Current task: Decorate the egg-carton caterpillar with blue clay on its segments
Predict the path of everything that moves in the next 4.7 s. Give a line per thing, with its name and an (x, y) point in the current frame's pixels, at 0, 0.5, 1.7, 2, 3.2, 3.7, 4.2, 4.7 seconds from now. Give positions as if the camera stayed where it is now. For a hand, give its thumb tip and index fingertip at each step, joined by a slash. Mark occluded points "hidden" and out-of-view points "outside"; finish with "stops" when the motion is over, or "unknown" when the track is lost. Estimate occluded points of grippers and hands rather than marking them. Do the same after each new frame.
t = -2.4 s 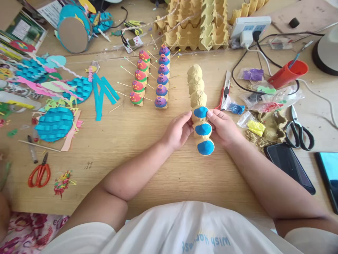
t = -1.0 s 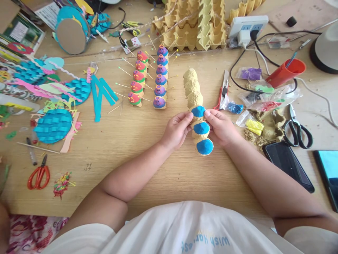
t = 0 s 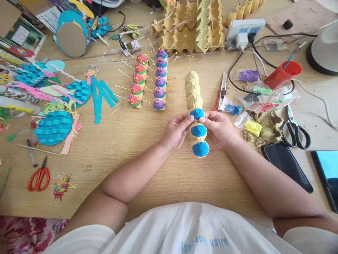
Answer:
left hand: (197, 112)/(194, 118) (197, 115)/(193, 118) (195, 117)/(194, 121) (197, 118)/(195, 124) (197, 118)/(192, 125) (194, 111)/(193, 121) (192, 109)/(193, 121) (188, 106)/(195, 116)
right hand: (197, 118)/(201, 121) (198, 117)/(202, 122) (205, 113)/(208, 123) (207, 112)/(208, 123) (205, 114)/(208, 123) (202, 118)/(205, 124) (202, 118)/(205, 124) (198, 121)/(199, 121)

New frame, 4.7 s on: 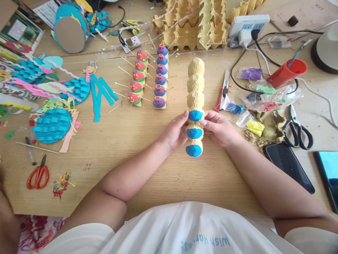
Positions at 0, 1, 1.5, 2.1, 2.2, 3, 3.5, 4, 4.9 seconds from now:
left hand: (189, 105)/(196, 115) (192, 106)/(195, 116) (189, 101)/(196, 115) (202, 115)/(195, 119) (202, 115)/(194, 121) (197, 111)/(194, 117) (199, 111)/(195, 119) (192, 105)/(193, 117) (192, 108)/(192, 119)
right hand: (199, 121)/(200, 121) (196, 121)/(199, 123) (204, 114)/(207, 123) (205, 113)/(204, 119) (204, 113)/(203, 119) (205, 113)/(208, 123) (198, 118)/(202, 124) (201, 118)/(202, 125) (204, 115)/(205, 122)

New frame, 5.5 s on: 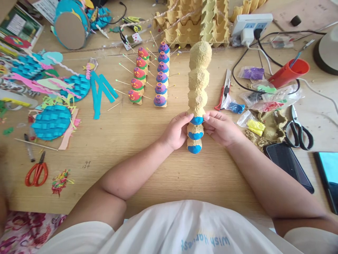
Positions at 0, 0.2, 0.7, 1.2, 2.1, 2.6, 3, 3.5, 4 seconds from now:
left hand: (195, 110)/(193, 118) (194, 109)/(193, 118) (195, 109)/(193, 118) (196, 110)/(193, 118) (201, 112)/(199, 114) (201, 115)/(198, 118) (201, 116)/(200, 115) stops
right hand: (203, 115)/(204, 121) (202, 115)/(203, 121) (201, 116)/(203, 122) (202, 115)/(203, 121) (210, 104)/(212, 118) (209, 108)/(210, 120) (210, 106)/(212, 119) (209, 108)/(210, 119) (207, 108)/(211, 119)

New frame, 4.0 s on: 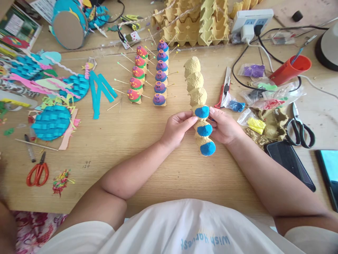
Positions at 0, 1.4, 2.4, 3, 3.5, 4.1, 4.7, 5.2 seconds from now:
left hand: (200, 115)/(200, 115) (201, 114)/(198, 117) (196, 106)/(195, 114) (197, 108)/(194, 117) (198, 114)/(196, 120) (195, 109)/(196, 118) (195, 107)/(193, 118) (189, 108)/(191, 106)
right hand: (207, 106)/(210, 118) (207, 106)/(210, 117) (204, 111)/(205, 116) (197, 116)/(202, 119) (203, 109)/(210, 120) (209, 104)/(211, 119) (205, 109)/(209, 121) (197, 112)/(211, 124)

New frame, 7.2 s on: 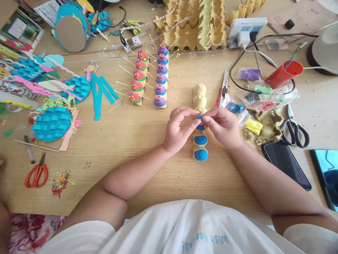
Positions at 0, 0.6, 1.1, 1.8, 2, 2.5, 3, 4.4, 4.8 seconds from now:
small piece of blue clay: (200, 117) (201, 120) (203, 109) (201, 111) (201, 111) (202, 110) (204, 110) (199, 113) (198, 115)
left hand: (201, 120)/(198, 114) (198, 118)/(196, 122) (194, 116)/(197, 106) (197, 119)/(201, 108) (197, 120)/(200, 109) stops
right hand: (201, 117)/(204, 121) (199, 119)/(204, 128) (203, 108)/(204, 112) (204, 110)/(204, 112) (203, 110)/(205, 112) (203, 111)/(207, 113) (207, 106)/(208, 112) (204, 110)/(210, 110) (202, 112)/(207, 112)

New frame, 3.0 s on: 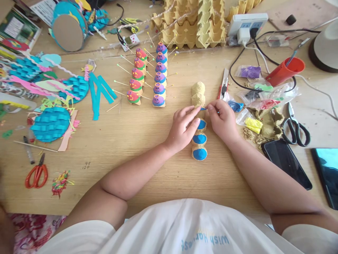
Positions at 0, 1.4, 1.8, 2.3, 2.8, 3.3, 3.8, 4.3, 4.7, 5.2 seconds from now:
small piece of blue clay: (203, 109) (198, 112) (197, 114) (196, 113) (198, 114) (197, 116) (198, 116) (198, 115) stops
right hand: (206, 105)/(207, 111) (203, 109)/(209, 109) (201, 111)/(206, 111) (204, 104)/(202, 114) (203, 113)/(202, 118) (201, 114)/(201, 118) (200, 114)/(200, 119) (202, 113)/(203, 118) (202, 114)/(204, 119) (204, 110)/(201, 118)

